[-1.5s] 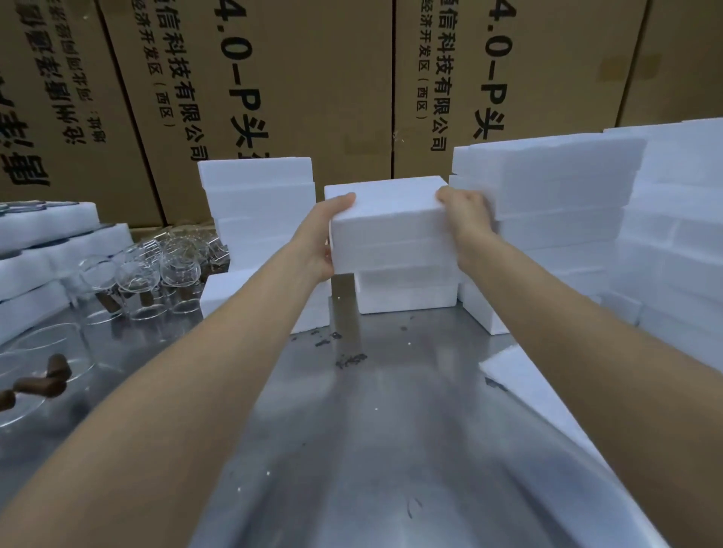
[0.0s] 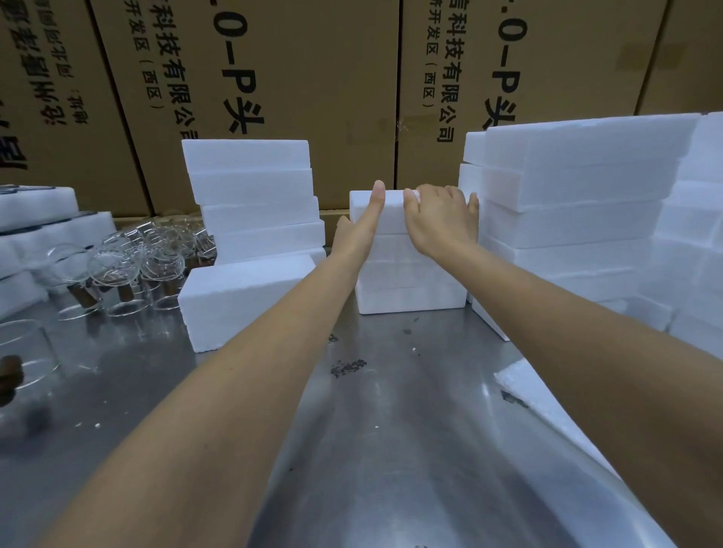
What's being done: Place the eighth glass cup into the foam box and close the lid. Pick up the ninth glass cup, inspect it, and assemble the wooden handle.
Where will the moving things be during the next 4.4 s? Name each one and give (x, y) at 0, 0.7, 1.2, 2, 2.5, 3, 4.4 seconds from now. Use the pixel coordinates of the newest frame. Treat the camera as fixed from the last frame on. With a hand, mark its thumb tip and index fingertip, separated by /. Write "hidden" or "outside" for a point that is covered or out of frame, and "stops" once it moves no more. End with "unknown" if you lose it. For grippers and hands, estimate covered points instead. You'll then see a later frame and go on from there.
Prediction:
white foam box: (395, 226) (412, 227) stops
glass cup with wooden handle: (16, 356) (16, 356) (16, 356) (88, 353) (245, 416) (348, 361) (368, 339)
left hand: (383, 179)/(358, 216) (288, 388)/(277, 351) (118, 426)/(76, 382) (69, 364)/(89, 337) (253, 409)/(240, 404) (384, 363)/(362, 371) (341, 354)/(346, 308)
right hand: (414, 189)/(421, 195) (378, 374)/(384, 359) (386, 410)/(379, 406) (390, 404)/(379, 400) (356, 398)/(357, 401) (371, 401)/(371, 417) (413, 354)/(398, 379)

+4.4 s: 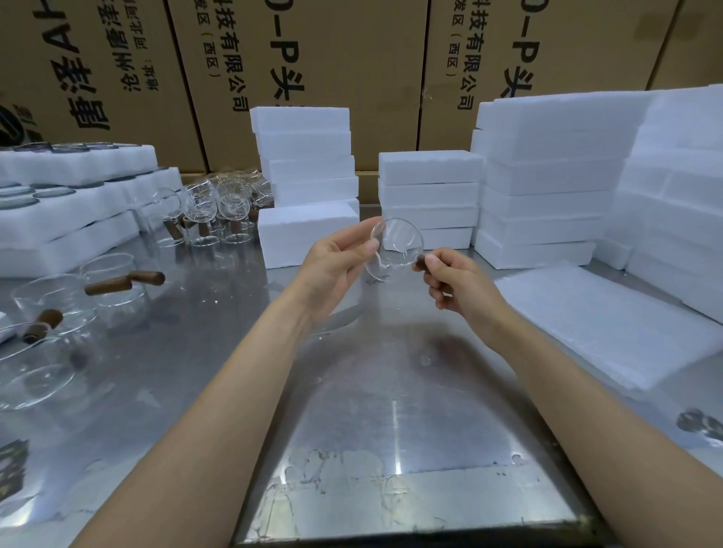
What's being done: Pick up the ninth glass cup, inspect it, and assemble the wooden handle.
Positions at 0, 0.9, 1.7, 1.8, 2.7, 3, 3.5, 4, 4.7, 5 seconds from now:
glass cup with wooden handle: (395, 249) (375, 262) (395, 258) (398, 259) (414, 258) (415, 256) (396, 262) (398, 272) (407, 266) (408, 273)
left hand: (381, 249)/(384, 222) (407, 246)/(365, 240) (431, 268)/(404, 225) (433, 264)/(409, 236) (396, 256)/(408, 226) (414, 280)/(415, 227) (434, 271)/(392, 243) (391, 229)/(391, 245) (427, 275)/(417, 261) (426, 289)/(422, 258)
right hand: (425, 255)/(415, 268) (404, 270)/(403, 283) (421, 268)/(426, 291) (424, 267)/(430, 292) (436, 282)/(450, 294) (431, 277)/(449, 292) (429, 277)/(429, 298) (428, 281)/(425, 302) (430, 285)/(433, 291) (421, 318)/(438, 310)

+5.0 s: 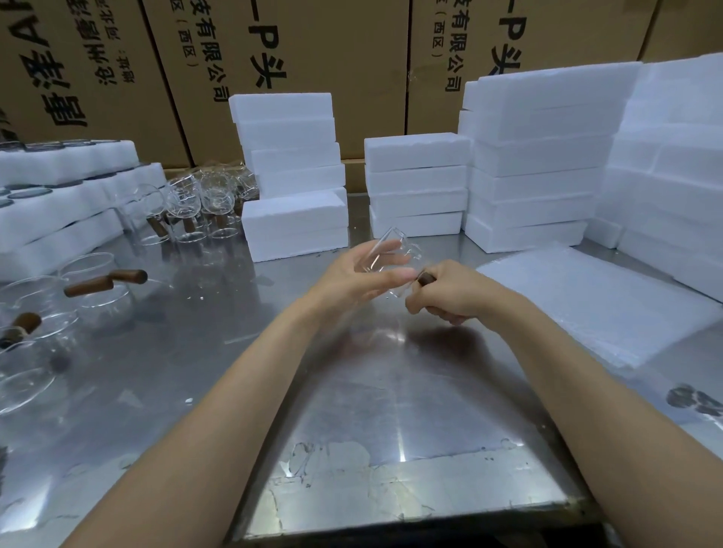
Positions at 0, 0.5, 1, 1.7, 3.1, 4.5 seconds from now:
glass cup with wooden handle: (393, 260) (378, 241) (380, 248) (390, 243) (405, 238) (387, 244)
left hand: (412, 275)/(408, 244) (389, 248)/(388, 224) (411, 284)/(364, 212) (384, 265)/(381, 209) (400, 263)/(375, 203) (392, 261)/(375, 211)
right hand: (409, 305)/(426, 296) (406, 251)/(431, 269) (433, 223)/(429, 236) (387, 246)/(397, 251) (396, 242)/(405, 244) (384, 248)/(400, 240)

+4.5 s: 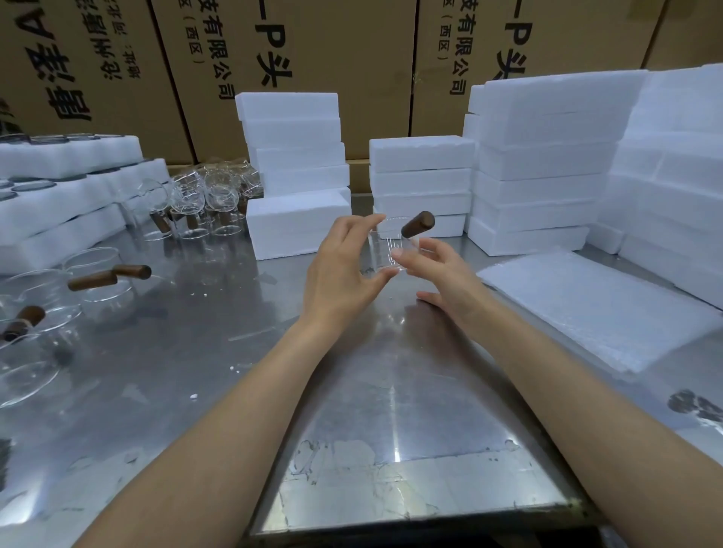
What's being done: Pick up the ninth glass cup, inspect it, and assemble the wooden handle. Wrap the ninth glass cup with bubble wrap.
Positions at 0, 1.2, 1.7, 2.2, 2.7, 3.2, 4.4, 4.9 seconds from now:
glass cup with wooden handle: (394, 245) (393, 254) (406, 278) stops
bubble wrap sheet: (601, 306) (601, 306) (601, 306) (601, 306) (610, 296) (449, 201) (372, 221) (370, 222)
left hand: (397, 262)/(381, 211) (398, 255)/(382, 237) (413, 281)/(393, 250) (395, 246)/(380, 241) (380, 235)/(384, 239) (381, 217)/(410, 243) (330, 253)/(354, 226) (356, 243)/(355, 247)
right hand: (389, 249)/(405, 241) (440, 235)/(441, 229) (452, 260)/(449, 250) (495, 273)/(503, 258) (517, 244)/(504, 263) (405, 224)/(404, 232) (450, 249)/(449, 258) (440, 252)/(443, 268)

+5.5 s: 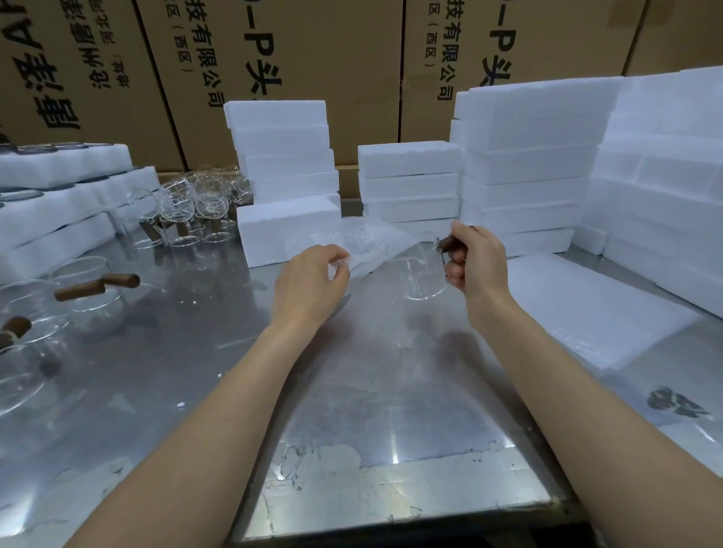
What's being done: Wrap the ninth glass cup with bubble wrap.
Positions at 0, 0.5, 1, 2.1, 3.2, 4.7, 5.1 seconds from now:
glass cup with wooden handle: (423, 270) (376, 242) (380, 250) (379, 238) (382, 258) (382, 294) (381, 294)
bubble wrap sheet: (361, 246) (366, 262) (310, 251) (398, 251) (405, 264) (380, 254) (374, 260)
left hand: (340, 259)/(347, 254) (346, 235)/(350, 237) (393, 228)/(397, 218) (338, 219)/(355, 220) (395, 286)/(376, 239) (398, 320)/(393, 287) (403, 325)/(406, 284)
right hand: (451, 226)/(456, 242) (420, 230)/(419, 237) (382, 247)/(384, 242) (410, 249)/(400, 238) (422, 247)/(411, 243) (419, 233)/(414, 242) (394, 252)/(393, 254)

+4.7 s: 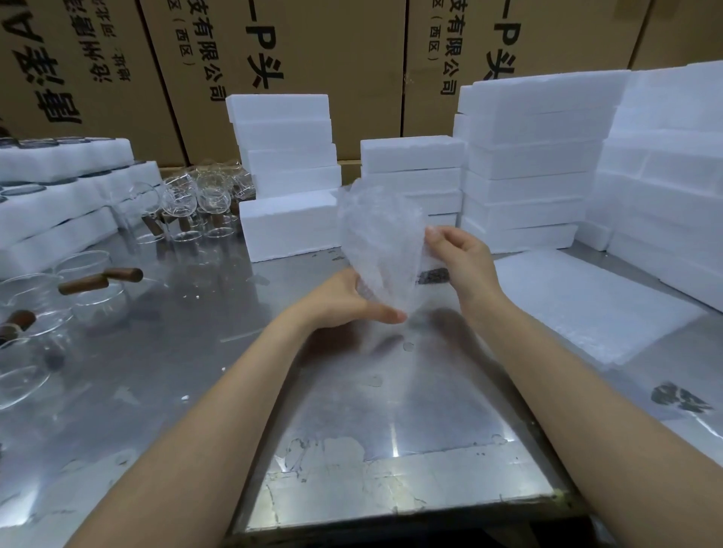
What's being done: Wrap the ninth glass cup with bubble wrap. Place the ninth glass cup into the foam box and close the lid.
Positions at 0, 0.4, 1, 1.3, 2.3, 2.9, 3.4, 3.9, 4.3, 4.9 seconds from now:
glass cup with wooden handle: (386, 288) (387, 289) (385, 291) (385, 290) (386, 288) (386, 291) (387, 291) (384, 284) (410, 276) (406, 276)
bubble wrap sheet: (384, 249) (378, 255) (380, 254) (385, 261) (384, 277) (381, 284) (383, 286) (379, 280) (405, 275) (401, 275)
left hand: (402, 315)/(397, 282) (407, 320)/(410, 279) (411, 289)/(407, 259) (405, 284)/(402, 252) (406, 269)/(388, 269) (395, 268)/(382, 277) (405, 289)/(400, 284) (329, 233)/(336, 227) (249, 195)/(213, 225) (258, 210)/(253, 229)
right hand: (423, 228)/(418, 237) (398, 247)/(397, 249) (405, 239)/(409, 278) (405, 240)/(411, 248) (408, 249)/(405, 282) (400, 255)/(389, 284) (395, 253)/(394, 284) (391, 254)/(416, 292) (412, 246)/(423, 260) (402, 248)/(408, 242)

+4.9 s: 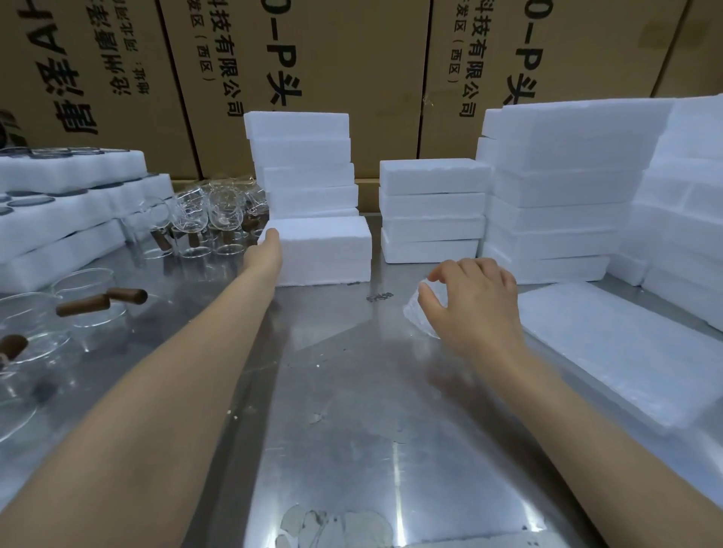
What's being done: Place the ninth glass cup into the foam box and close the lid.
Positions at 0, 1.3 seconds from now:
glass cup with wooden handle: (429, 308) (518, 274)
bubble wrap sheet: (424, 307) (514, 270)
white foam box: (319, 250) (430, 318)
left hand: (271, 230)/(264, 249) (354, 263)/(336, 275)
right hand: (426, 278)/(432, 272) (498, 272)/(539, 248)

